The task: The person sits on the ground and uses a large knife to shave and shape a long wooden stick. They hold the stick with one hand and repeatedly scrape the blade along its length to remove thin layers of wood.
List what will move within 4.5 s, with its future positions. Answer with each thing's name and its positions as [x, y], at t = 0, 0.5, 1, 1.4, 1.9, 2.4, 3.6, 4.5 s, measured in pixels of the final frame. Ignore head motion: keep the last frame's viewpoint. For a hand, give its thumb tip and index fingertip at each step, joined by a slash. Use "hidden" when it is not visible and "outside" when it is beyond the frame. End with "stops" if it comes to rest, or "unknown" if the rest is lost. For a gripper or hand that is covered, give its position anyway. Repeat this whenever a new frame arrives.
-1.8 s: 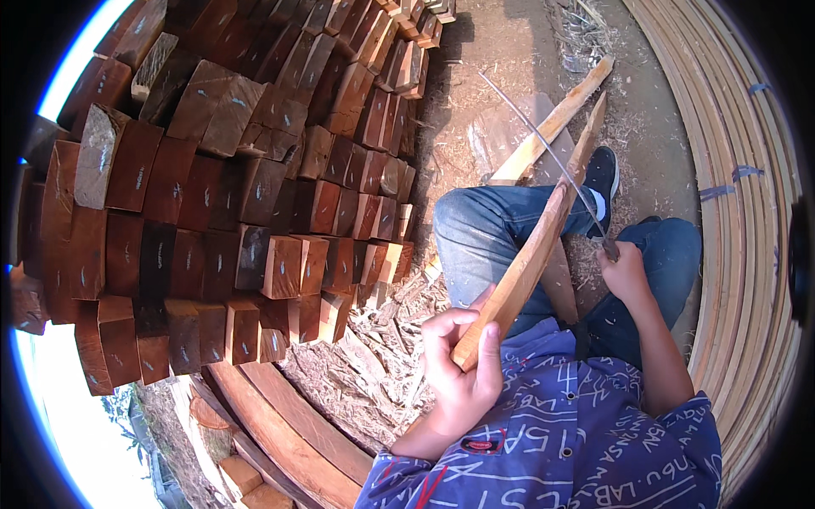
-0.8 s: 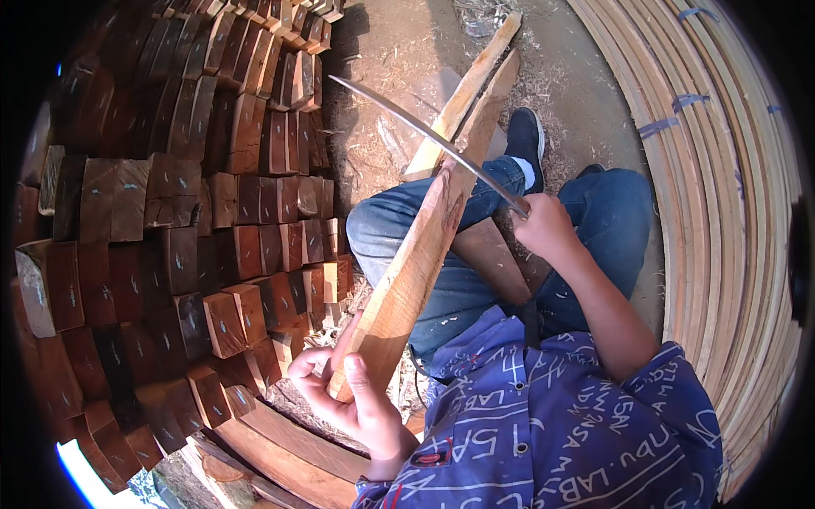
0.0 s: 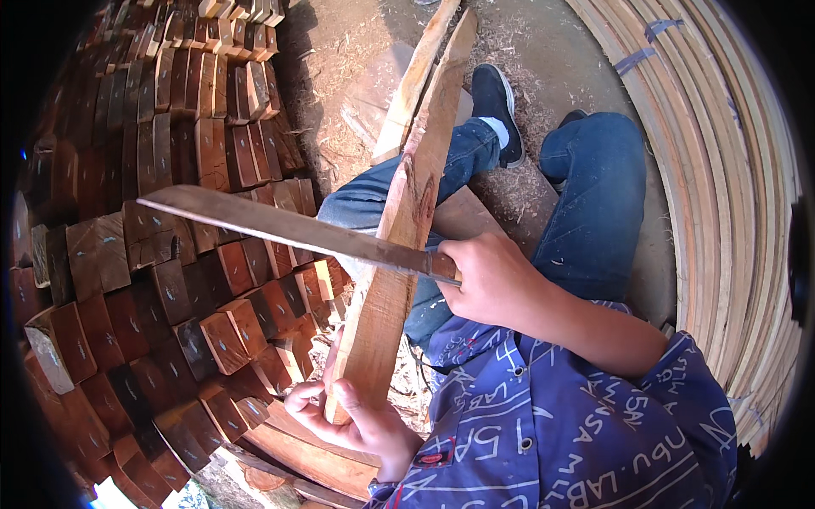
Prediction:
large knife with wooden handle: [325, 239] [371, 184] [429, 147] [396, 142] [410, 132] [409, 123] [413, 110] [427, 92]
tapered wooden stick with dark knot: [406, 219] [401, 228] [380, 238] [369, 242] [360, 243] [335, 272] [327, 258] [326, 256]
left hand: [330, 379]/[320, 377] [334, 372]/[321, 379] [353, 353]/[335, 364] [363, 354]/[343, 361] [366, 355]/[337, 366] [371, 349]/[337, 359] [349, 335]/[318, 345] [345, 333]/[309, 339]
right hand: [447, 276]/[452, 267] [464, 255]/[477, 251] [499, 224]/[509, 221] [492, 196]/[500, 186] [504, 187]/[513, 182] [509, 172]/[521, 168] [509, 160]/[512, 150] [517, 132]/[526, 129]

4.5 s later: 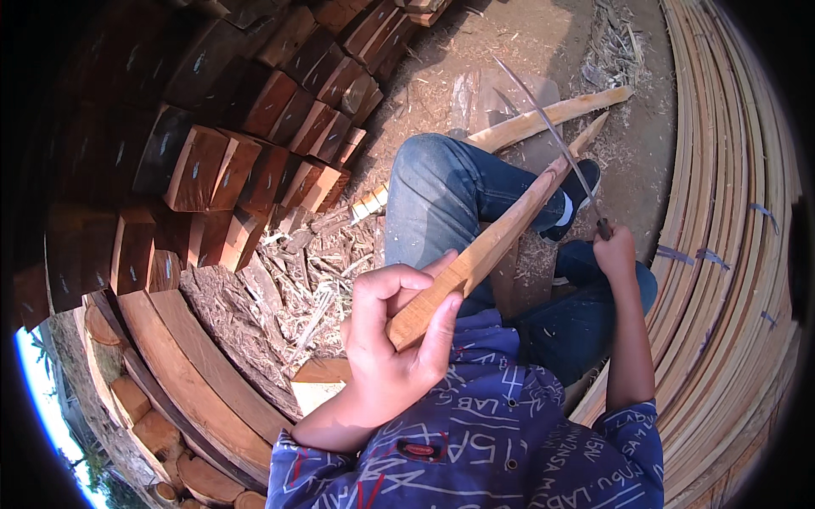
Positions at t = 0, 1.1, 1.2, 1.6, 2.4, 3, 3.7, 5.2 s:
large knife with wooden handle: [563, 146] [574, 177] [568, 172] [496, 171] [582, 171] [572, 166] [544, 210] [489, 178]
tapered wooden stick with dark knot: [516, 219] [535, 202] [539, 199] [526, 213] [558, 205] [549, 200] [552, 228] [570, 260]
left hand: [445, 294]/[410, 275] [431, 293]/[391, 273] [432, 290]/[397, 268] [423, 292]/[392, 275] [459, 320]/[418, 305] [441, 296]/[407, 279] [455, 301]/[438, 283] [481, 351]/[495, 349]
right hand: [593, 231]/[597, 234] [541, 240]/[545, 242] [533, 244]/[536, 248] [563, 251]/[568, 252] [575, 257]/[585, 258] [551, 256]/[560, 252] [534, 327]/[546, 331] [522, 312]/[532, 317]

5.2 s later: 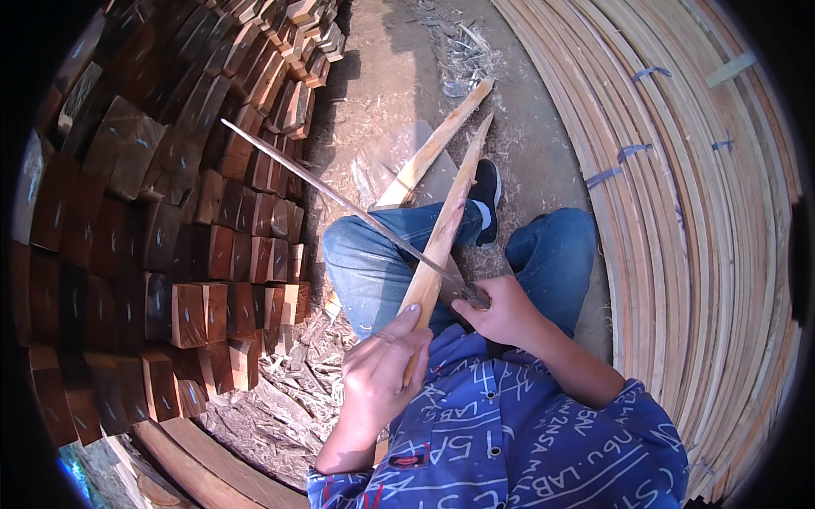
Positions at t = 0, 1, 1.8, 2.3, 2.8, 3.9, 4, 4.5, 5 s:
large knife with wooden handle: [376, 225] [463, 193] [376, 246] [461, 197] [402, 225] [362, 285] [368, 282] [424, 205] [427, 224]
tapered wooden stick with dark knot: [441, 242] [454, 249] [423, 254] [445, 254] [423, 238] [417, 257] [420, 259] [396, 244] [402, 248]
left hand: [421, 343]/[420, 333] [445, 357]/[447, 348] [407, 348]/[405, 341] [432, 354]/[431, 346] [389, 331]/[380, 331] [384, 346]/[374, 343] [388, 348]/[378, 345] [331, 319]/[320, 315] [337, 335]/[311, 317]
right hand: [458, 305]/[474, 305] [509, 266]/[518, 270] [470, 295]/[475, 289] [498, 272]/[508, 277] [483, 277]/[490, 277] [452, 308]/[458, 302] [452, 312]/[461, 308] [465, 303]/[479, 306] [463, 312]/[479, 315]

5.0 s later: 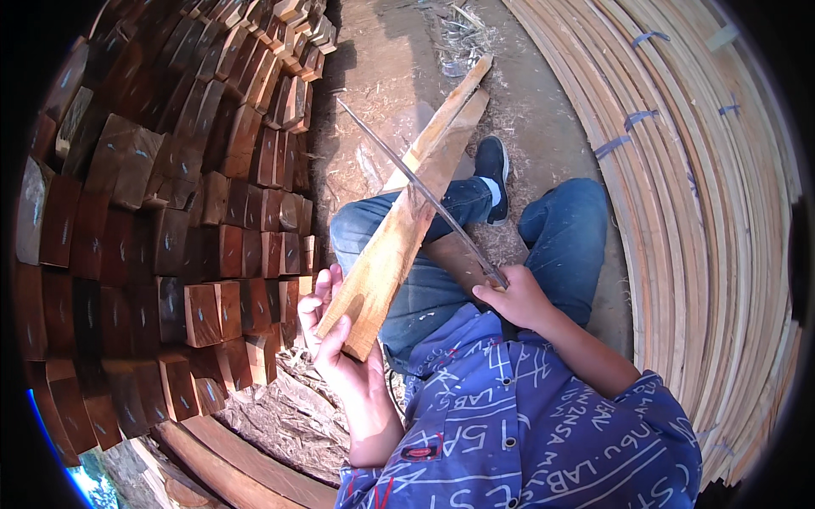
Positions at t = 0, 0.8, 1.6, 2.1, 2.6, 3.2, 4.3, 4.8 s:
large knife with wooden handle: [433, 202] [425, 200] [529, 197] [517, 200] [384, 215] [367, 264] [418, 229] [441, 214]
tapered wooden stick with dark knot: [405, 227] [447, 237] [497, 246] [435, 220] [402, 211] [426, 233] [448, 226] [455, 224]
left hand: [343, 319]/[317, 303] [418, 382]/[359, 282] [479, 392]/[472, 325] [399, 345]/[360, 307] [361, 296]/[338, 285] [407, 316]/[387, 307] [435, 310]/[421, 300] [443, 311]/[433, 301]
right hand: [475, 290]/[492, 293] [467, 300]/[490, 300] [507, 299]/[516, 284] [505, 293]/[510, 281] [468, 292]/[482, 285] [459, 305]/[472, 299] [504, 281]/[512, 280] [514, 269]/[521, 267]

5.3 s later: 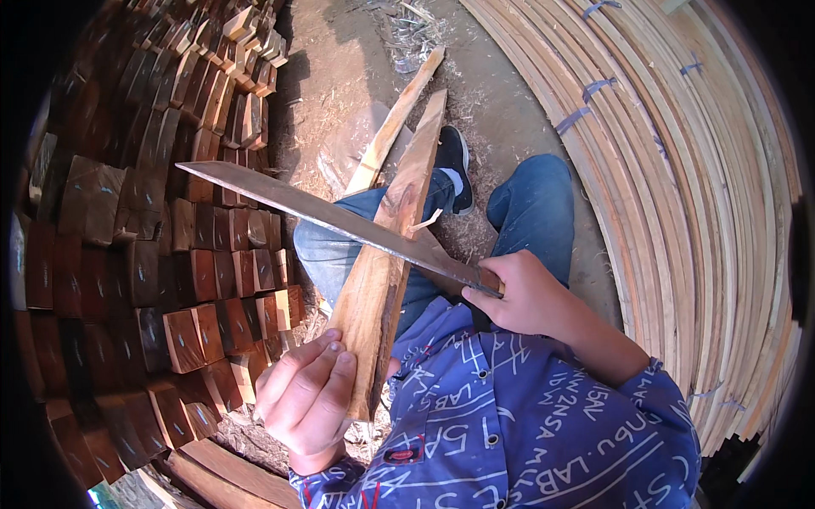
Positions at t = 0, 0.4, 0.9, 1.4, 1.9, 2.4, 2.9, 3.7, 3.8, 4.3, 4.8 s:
large knife with wooden handle: [363, 230] [391, 216] [382, 199] [354, 206] [360, 207] [365, 217] [359, 228] [331, 262] [361, 217] [378, 188] [327, 243]
tapered wooden stick with dark knot: [392, 235] [413, 232] [384, 225] [371, 216] [373, 223] [378, 224] [381, 223] [383, 224] [386, 223] [373, 221] [365, 215]
left hand: [388, 357]/[352, 354] [390, 348]/[392, 339] [386, 337]/[351, 317] [366, 336]/[323, 316] [379, 341]/[339, 322] [386, 337]/[350, 328] [388, 334]/[360, 327] [379, 329]/[353, 323] [378, 331]/[355, 324] [372, 330]/[340, 319] [358, 329]/[315, 317]
right hand: [468, 297]/[478, 289] [481, 281]/[489, 277] [469, 254]/[478, 250] [448, 260]/[454, 257] [443, 260]/[453, 255] [458, 267]/[465, 262] [460, 270]/[469, 262] [455, 281]/[460, 274] [465, 259]/[471, 253] [457, 239]/[469, 238] [438, 268]/[447, 262]

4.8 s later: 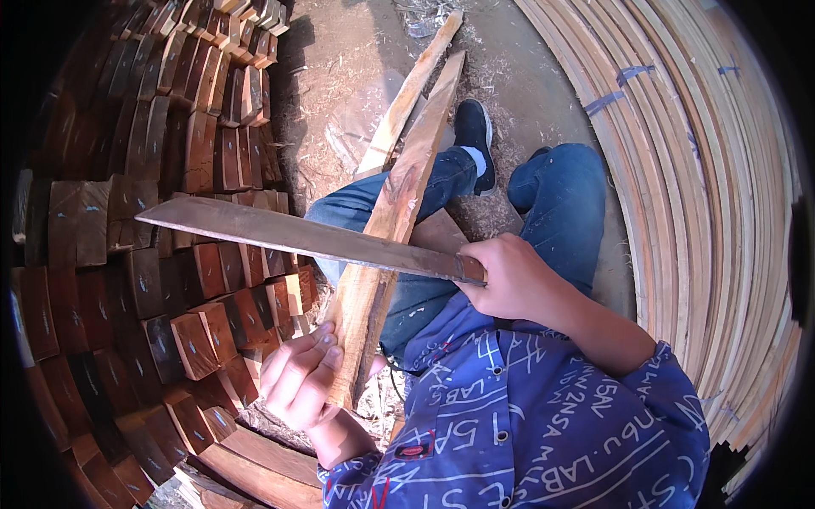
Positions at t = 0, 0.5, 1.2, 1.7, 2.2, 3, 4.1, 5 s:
large knife with wooden handle: [341, 244] [357, 217] [393, 198] [450, 244] [443, 244] [428, 197] [497, 168] [410, 190]
tapered wooden stick with dark knot: [388, 225] [386, 225] [419, 250] [466, 349] [443, 304] [431, 300] [443, 282] [395, 265]
left hand: [383, 354]/[336, 348] [375, 353]/[332, 346] [402, 357]/[368, 358] [424, 470]/[381, 483] outside outside [378, 504]/[307, 501] [286, 487]/[252, 484]
right hand: [465, 273]/[475, 265] [461, 254]/[470, 250] [486, 248]/[491, 242] [528, 307]/[537, 297] [523, 310]/[533, 301] [513, 281]/[522, 279] [528, 242]/[538, 243] [467, 268]/[485, 271]

